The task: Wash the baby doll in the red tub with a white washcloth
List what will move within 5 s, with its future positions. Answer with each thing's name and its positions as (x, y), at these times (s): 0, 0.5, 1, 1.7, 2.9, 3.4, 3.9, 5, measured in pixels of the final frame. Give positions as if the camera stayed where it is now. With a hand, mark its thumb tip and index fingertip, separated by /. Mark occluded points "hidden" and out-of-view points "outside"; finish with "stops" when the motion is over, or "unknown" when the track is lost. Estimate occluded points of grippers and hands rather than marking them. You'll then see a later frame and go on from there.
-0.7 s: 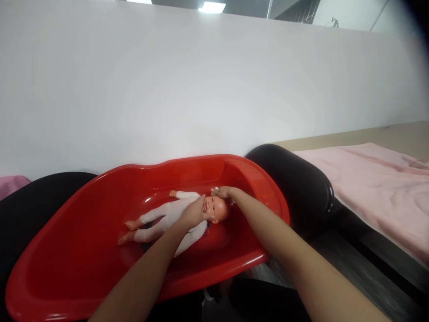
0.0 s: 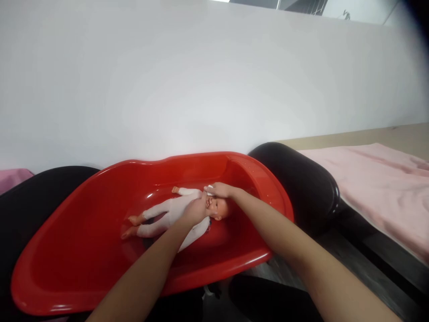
white washcloth: (208, 191) (210, 189) (207, 190) (208, 191) (208, 198) (212, 194) (232, 196) (225, 217)
left hand: (215, 211)/(206, 191) (215, 210)/(207, 190) (217, 211)/(208, 192) (218, 211)/(211, 194) (221, 211)/(210, 196) (219, 211)/(212, 198) (217, 210)/(216, 197) unknown
right hand: (202, 188)/(210, 198) (206, 187)/(212, 197) (201, 188)/(208, 198) (201, 188)/(209, 200) (199, 196)/(211, 199) (204, 192)/(213, 197) (218, 190)/(229, 194) (213, 213)/(217, 209)

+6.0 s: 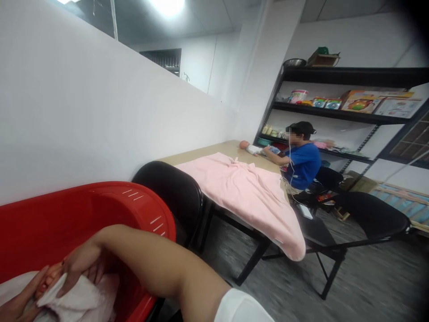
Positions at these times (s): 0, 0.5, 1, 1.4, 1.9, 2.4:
white washcloth: (79, 299) (35, 308) outside (40, 306) (72, 303) (55, 306)

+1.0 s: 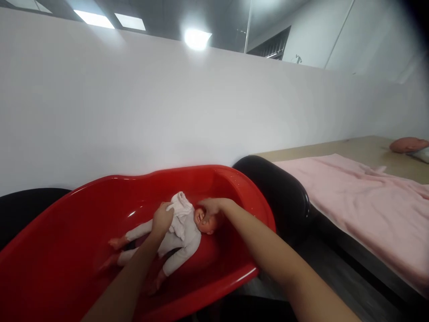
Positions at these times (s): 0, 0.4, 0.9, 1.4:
white washcloth: (180, 213) (194, 221) (202, 229) (199, 225)
left hand: (172, 208)/(174, 204) (190, 214)/(195, 212) (202, 237)/(197, 209) (196, 224)/(197, 207)

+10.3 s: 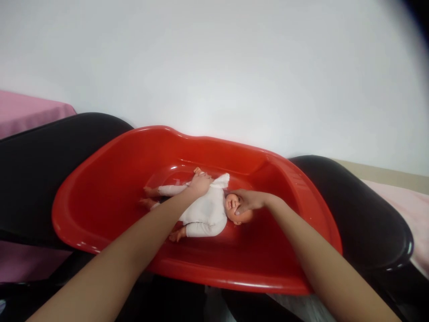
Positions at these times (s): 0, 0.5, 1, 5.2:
white washcloth: (219, 182) (228, 189) (219, 184) hidden
baby doll with white body: (202, 207) (201, 207) (202, 206) (210, 199)
left hand: (208, 182)/(213, 183) (229, 191)/(233, 191) (219, 185)/(216, 187) unknown
right hand: (237, 216)/(225, 199) (236, 215)/(226, 196) (235, 214)/(225, 196) (239, 216)/(233, 188)

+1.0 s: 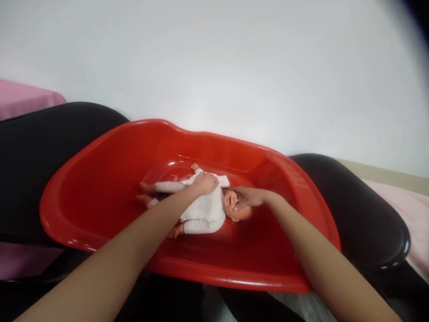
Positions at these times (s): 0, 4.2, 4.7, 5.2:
white washcloth: (219, 181) hidden (183, 196) (196, 193)
baby doll with white body: (200, 203) (209, 196) stops
right hand: (235, 212)/(224, 193) (238, 213)/(232, 185) stops

